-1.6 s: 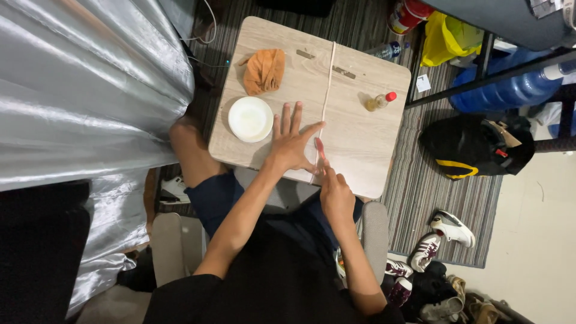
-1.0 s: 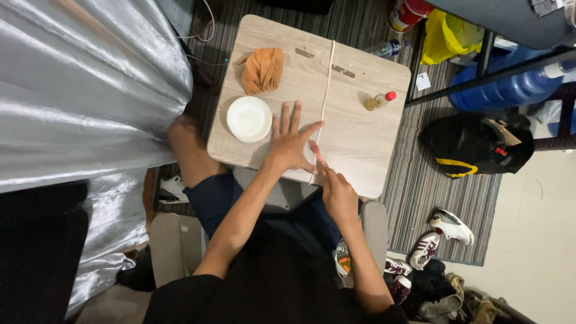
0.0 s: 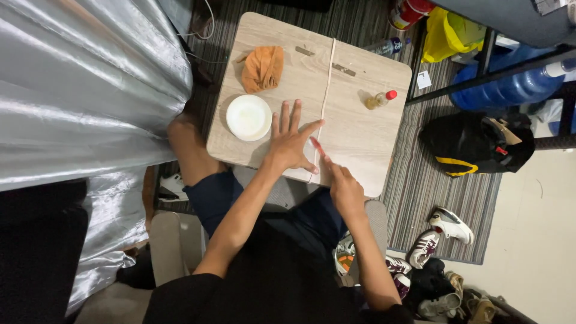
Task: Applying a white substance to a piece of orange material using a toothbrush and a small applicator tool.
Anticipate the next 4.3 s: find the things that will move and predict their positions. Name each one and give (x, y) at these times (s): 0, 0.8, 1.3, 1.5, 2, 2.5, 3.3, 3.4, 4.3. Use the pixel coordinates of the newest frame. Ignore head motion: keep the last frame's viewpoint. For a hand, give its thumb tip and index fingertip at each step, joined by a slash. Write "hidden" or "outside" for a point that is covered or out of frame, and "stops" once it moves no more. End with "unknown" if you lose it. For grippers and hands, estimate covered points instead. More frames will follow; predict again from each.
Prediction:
red toothbrush: (321, 152) (324, 158) (322, 158) (321, 159) (322, 160) (321, 157) (318, 171) (320, 166) (322, 165)
right hand: (336, 175)/(326, 159) (330, 183)/(327, 167) (326, 181)/(325, 169) (325, 183)/(324, 171) (327, 186)/(326, 169) (326, 182)/(325, 171) (325, 198)/(322, 179) (327, 193)/(324, 175) (324, 192)/(324, 176)

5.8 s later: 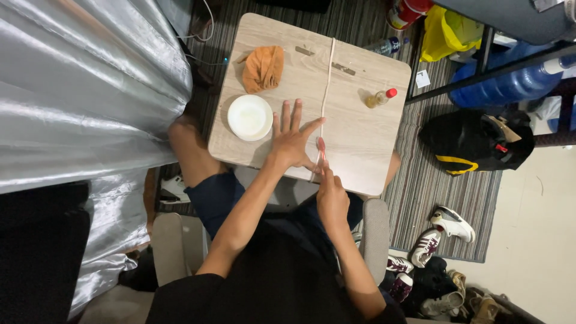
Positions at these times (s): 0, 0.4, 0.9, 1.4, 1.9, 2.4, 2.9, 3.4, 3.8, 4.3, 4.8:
right hand: (324, 180)/(325, 165) (324, 181)/(325, 165) (323, 177)/(325, 165) (323, 182)/(323, 169) (322, 182)/(322, 170) (324, 183)/(324, 168) (323, 184)/(323, 171) (331, 183)/(325, 173) (335, 158)/(340, 159) (334, 168)/(342, 168) (335, 166)/(344, 166)

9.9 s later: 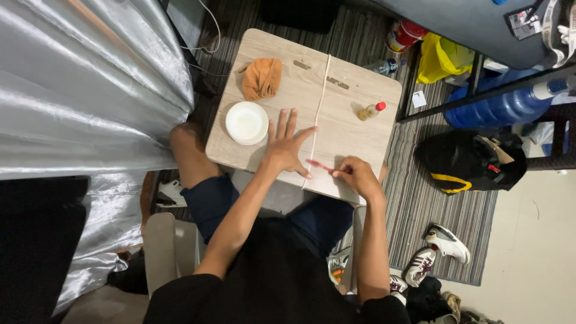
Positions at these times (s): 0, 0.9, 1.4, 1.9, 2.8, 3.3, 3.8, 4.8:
red toothbrush: (325, 167) (323, 164) (316, 167) (315, 164) (315, 164) (313, 161) (316, 165) (315, 169)
right hand: (333, 176)/(339, 172) (329, 173)/(336, 173) (319, 186)/(317, 174) (318, 185)/(316, 172) (318, 184)/(317, 172) (316, 181)/(312, 175) (318, 184)/(316, 177) (318, 186)/(316, 180)

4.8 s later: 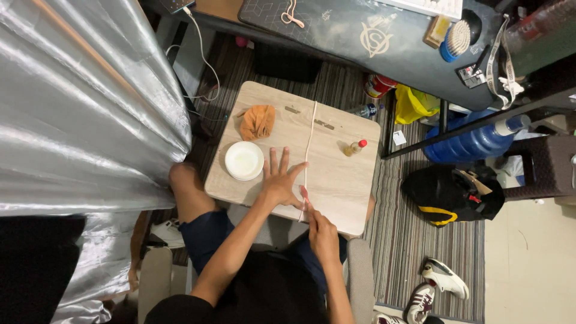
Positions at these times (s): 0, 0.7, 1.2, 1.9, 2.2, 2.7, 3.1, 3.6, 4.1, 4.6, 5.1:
red toothbrush: (307, 201) (307, 185) (306, 186) (309, 185) (308, 192) (308, 194) (307, 187) (307, 184) (308, 185) (307, 185) (307, 193)
right hand: (310, 216)/(308, 211) (309, 202)/(307, 195) (310, 202)/(307, 196) (310, 199)/(308, 198) (310, 207)/(308, 204) (309, 211)/(308, 207) (309, 204)/(309, 200) (309, 202)/(308, 197) (310, 204)/(310, 198) (310, 203)/(308, 197) (308, 211)/(307, 203)

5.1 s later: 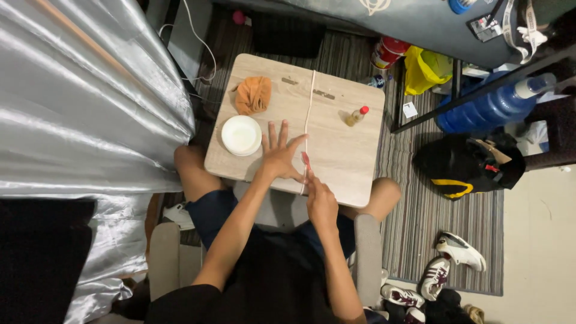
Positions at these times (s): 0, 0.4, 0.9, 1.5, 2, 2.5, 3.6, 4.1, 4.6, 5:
red toothbrush: (309, 167) (310, 170) (318, 157) (319, 156) (317, 163) (318, 167) (318, 164) (314, 167) stops
right hand: (310, 184)/(309, 177) (312, 187)/(312, 178) (330, 159)/(332, 164) (327, 162)/(341, 164) (327, 166)/(340, 167) (329, 172)/(341, 171) (328, 169)/(341, 171) (324, 174)/(338, 175) stops

